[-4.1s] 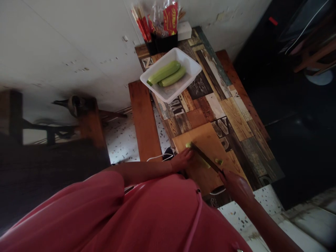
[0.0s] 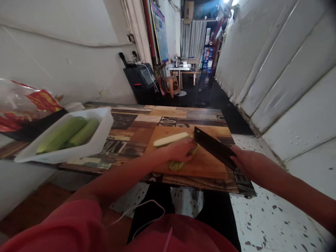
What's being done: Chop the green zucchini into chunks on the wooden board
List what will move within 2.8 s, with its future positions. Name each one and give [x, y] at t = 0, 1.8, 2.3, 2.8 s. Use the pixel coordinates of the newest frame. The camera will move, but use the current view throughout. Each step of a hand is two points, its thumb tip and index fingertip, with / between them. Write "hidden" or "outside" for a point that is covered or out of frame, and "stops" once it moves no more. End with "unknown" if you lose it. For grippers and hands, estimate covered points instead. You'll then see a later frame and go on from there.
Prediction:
right hand: [233, 156]/[232, 157] [227, 153]/[228, 155] stops

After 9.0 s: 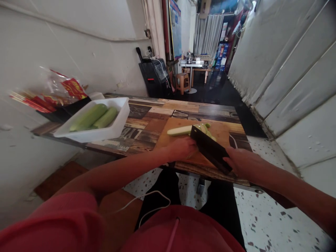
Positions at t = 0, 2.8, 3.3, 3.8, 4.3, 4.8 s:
right hand: [226, 156]/[226, 158] [232, 154]/[234, 158] [231, 155]/[232, 157] [227, 158]/[229, 161] [226, 159]/[229, 163] [227, 161]/[229, 165]

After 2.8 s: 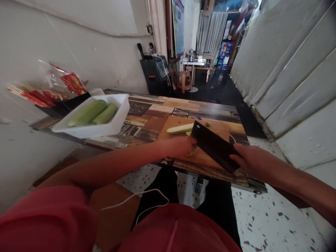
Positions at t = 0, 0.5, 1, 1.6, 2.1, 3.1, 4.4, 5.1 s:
dark cleaver: [214, 146] [212, 146] [210, 150] [210, 151] [209, 151] [209, 148] [206, 155] [224, 130]
right hand: [232, 154]/[234, 157] [230, 155]/[231, 157] [226, 157]/[228, 160] [225, 159]/[228, 163] [226, 160]/[228, 164] [226, 157]/[229, 161] [224, 164]/[226, 168] [248, 142]/[253, 145]

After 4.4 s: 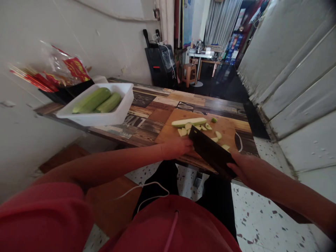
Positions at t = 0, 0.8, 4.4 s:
dark cleaver: [211, 151] [232, 127] [208, 148]
green zucchini half: [188, 122] [189, 121] [118, 85]
left hand: [188, 149]/[189, 152] [198, 122]/[202, 121] [133, 89]/[128, 82]
right hand: [230, 161]/[232, 165] [257, 141]/[262, 144] [229, 159]/[231, 167]

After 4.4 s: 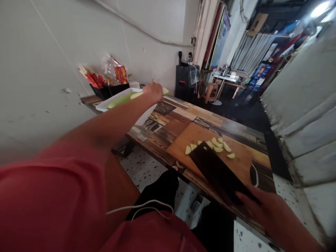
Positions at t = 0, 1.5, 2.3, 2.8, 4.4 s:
dark cleaver: [218, 173] [223, 153] [216, 152] [216, 153] [212, 155]
green zucchini half: [149, 93] [189, 159] hidden hidden hidden
left hand: [160, 99]/[157, 92] [199, 148]/[197, 143] unknown
right hand: [240, 194]/[240, 203] [239, 168]/[239, 172] [233, 162]/[234, 166] [229, 162]/[231, 166] [225, 164]/[226, 166]

